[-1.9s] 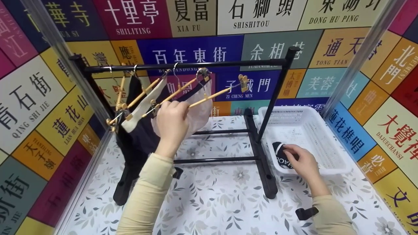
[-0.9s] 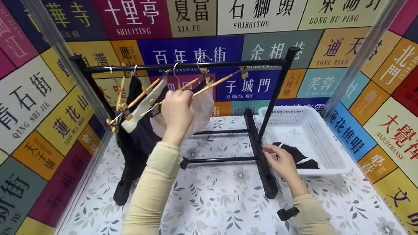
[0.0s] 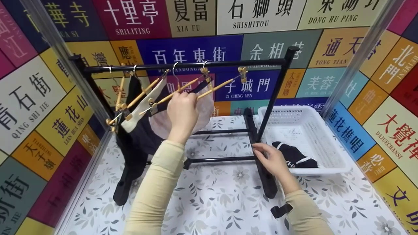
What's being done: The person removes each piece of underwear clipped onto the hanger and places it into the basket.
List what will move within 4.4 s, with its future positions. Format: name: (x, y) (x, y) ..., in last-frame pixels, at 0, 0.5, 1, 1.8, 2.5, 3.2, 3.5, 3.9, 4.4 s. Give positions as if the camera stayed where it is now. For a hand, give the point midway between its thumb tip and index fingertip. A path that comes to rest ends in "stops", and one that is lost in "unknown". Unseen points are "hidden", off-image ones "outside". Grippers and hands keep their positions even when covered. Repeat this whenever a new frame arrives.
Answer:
wooden clip hanger: (216, 87) (214, 88) (211, 87) (208, 91) stops
pink underwear with dark trim: (201, 111) (201, 111) (201, 111) (201, 111) (201, 111) (186, 115) (185, 116) (185, 116) (183, 111)
left hand: (199, 96) (200, 98) (201, 98) (189, 92) (167, 92) (166, 97) (166, 98) (164, 98) (160, 96)
right hand: (258, 145) (255, 139) (248, 135) (238, 139) (231, 145) (228, 146) (225, 145) (226, 139) (228, 132)

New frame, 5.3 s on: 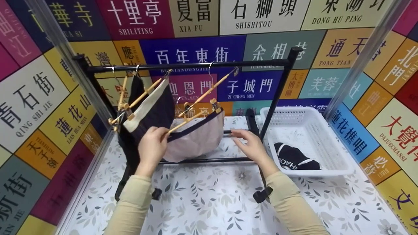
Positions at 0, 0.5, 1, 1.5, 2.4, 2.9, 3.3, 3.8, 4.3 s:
wooden clip hanger: (185, 122) (195, 133) (205, 143) (210, 146) (221, 139) (223, 142) (224, 148) (225, 152) (225, 154)
pink underwear with dark trim: (195, 139) (203, 145) (210, 152) (214, 156) (224, 151) (228, 156) (229, 160) (229, 164) (229, 167)
left hand: (173, 129) (181, 138) (189, 146) (192, 147) (202, 138) (203, 141) (204, 146) (207, 150) (207, 152)
right hand: (237, 132) (242, 130) (244, 129) (247, 133) (264, 127) (266, 131) (265, 137) (265, 142) (263, 144)

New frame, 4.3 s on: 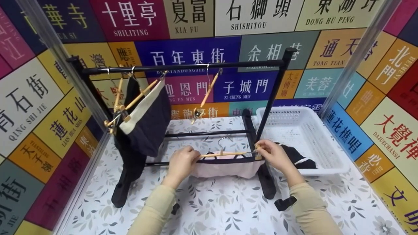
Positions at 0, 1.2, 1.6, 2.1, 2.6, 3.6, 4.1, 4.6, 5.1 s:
wooden clip hanger: (222, 154) (219, 154) (219, 153) (219, 151) (220, 148) (224, 138) (227, 143) (228, 145) (228, 147)
pink underwear with dark trim: (226, 167) (224, 167) (224, 166) (224, 167) (223, 180) (211, 176) stops
left hand: (204, 153) (202, 153) (202, 153) (202, 151) (202, 146) (203, 136) (207, 140) (209, 143) (210, 145)
right hand: (259, 144) (256, 142) (257, 141) (256, 140) (258, 137) (257, 128) (248, 137) (246, 141) (247, 142)

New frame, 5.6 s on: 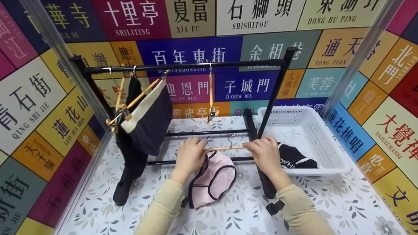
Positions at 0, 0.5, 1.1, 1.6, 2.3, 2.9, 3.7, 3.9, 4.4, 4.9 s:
wooden clip hanger: (230, 148) (231, 150) (232, 152) (233, 150) (233, 149) (233, 150) (230, 153) (229, 153) (227, 154) (225, 156)
left hand: (212, 143) (209, 146) (209, 147) (210, 144) (211, 143) (210, 145) (217, 148) (217, 148) (217, 149) (215, 153)
right hand: (249, 143) (251, 145) (252, 147) (252, 146) (252, 145) (252, 146) (248, 148) (247, 148) (245, 149) (244, 150)

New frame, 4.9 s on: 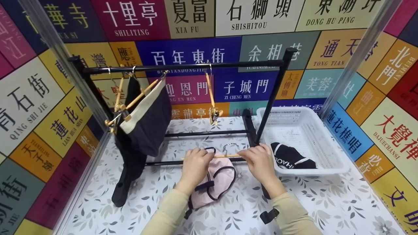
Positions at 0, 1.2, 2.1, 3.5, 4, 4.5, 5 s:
wooden clip hanger: (225, 156) (215, 155) (202, 155) (196, 157) stops
left hand: (214, 153) (203, 154) (193, 153) (188, 157) stops
right hand: (243, 151) (240, 155) (220, 175) (211, 185) (211, 186) (214, 183) (217, 179)

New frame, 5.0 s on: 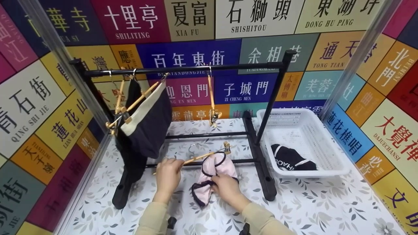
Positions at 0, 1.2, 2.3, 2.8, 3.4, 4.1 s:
wooden clip hanger: (195, 159) (185, 155) (180, 157) (178, 157) (177, 154) (173, 144)
pink underwear with dark trim: (213, 176) (241, 156) (302, 131) (304, 142) (294, 156) (291, 161)
left hand: (187, 159) (177, 157) (172, 160) (171, 160) (169, 157) (166, 147)
right hand: (218, 181) (253, 146) (315, 121) (318, 132) (306, 147) (303, 155)

